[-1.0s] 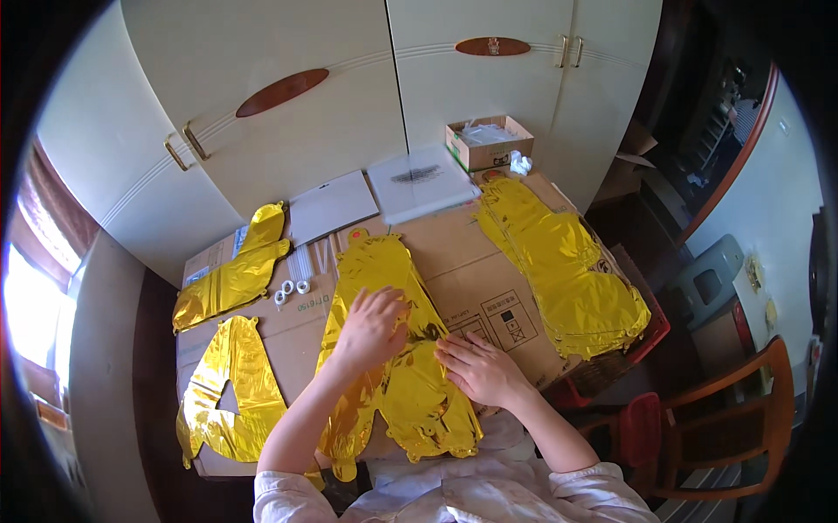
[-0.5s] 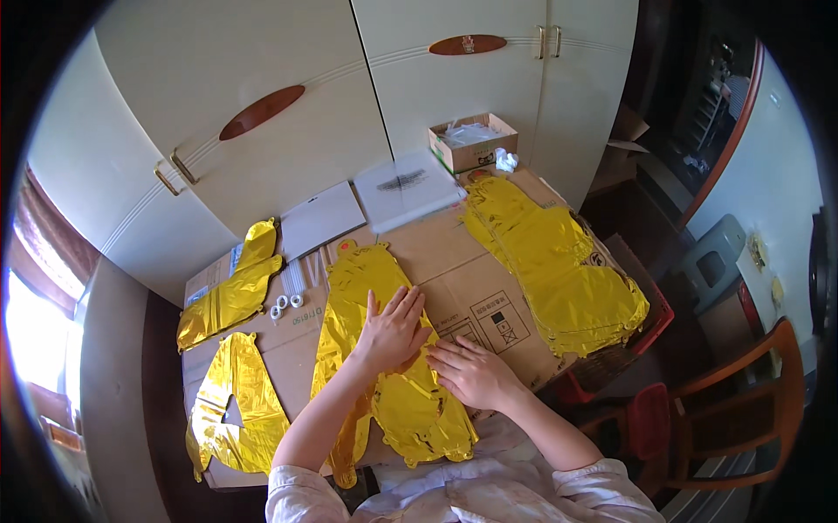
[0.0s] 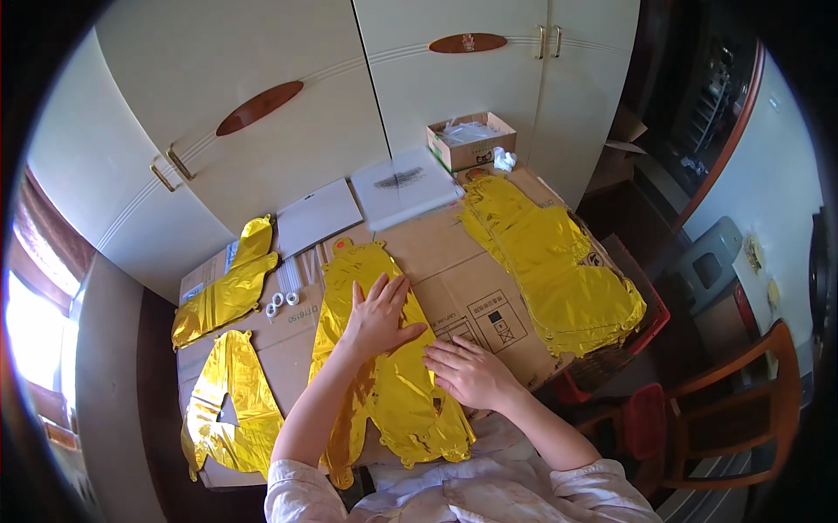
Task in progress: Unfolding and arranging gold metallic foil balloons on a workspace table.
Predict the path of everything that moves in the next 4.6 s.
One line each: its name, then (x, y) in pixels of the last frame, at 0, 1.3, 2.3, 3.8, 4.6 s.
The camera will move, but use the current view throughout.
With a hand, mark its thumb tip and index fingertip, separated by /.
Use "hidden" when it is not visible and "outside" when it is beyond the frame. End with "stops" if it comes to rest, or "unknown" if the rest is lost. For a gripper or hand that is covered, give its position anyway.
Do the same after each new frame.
left hand: (422, 325)/(403, 279) (419, 326)/(399, 272) (416, 312)/(398, 270) (397, 300)/(399, 279) (421, 325)/(395, 264)
right hand: (438, 380)/(429, 360) (441, 357)/(432, 335) (447, 377)/(435, 343) (423, 371)/(417, 340) (430, 383)/(419, 355)

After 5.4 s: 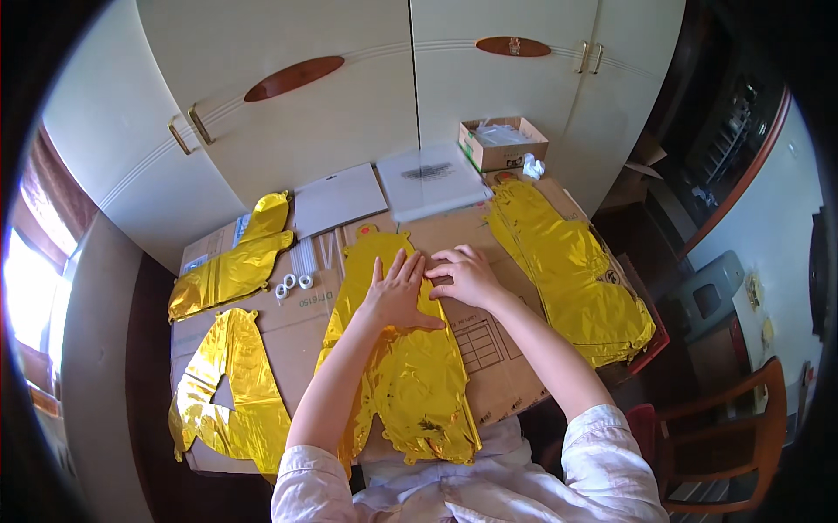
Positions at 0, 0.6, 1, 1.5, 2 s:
right hand: (431, 294)/(431, 274) (451, 345)/(436, 294) (464, 373)/(442, 310) (469, 382)/(449, 332) (471, 383)/(456, 349)

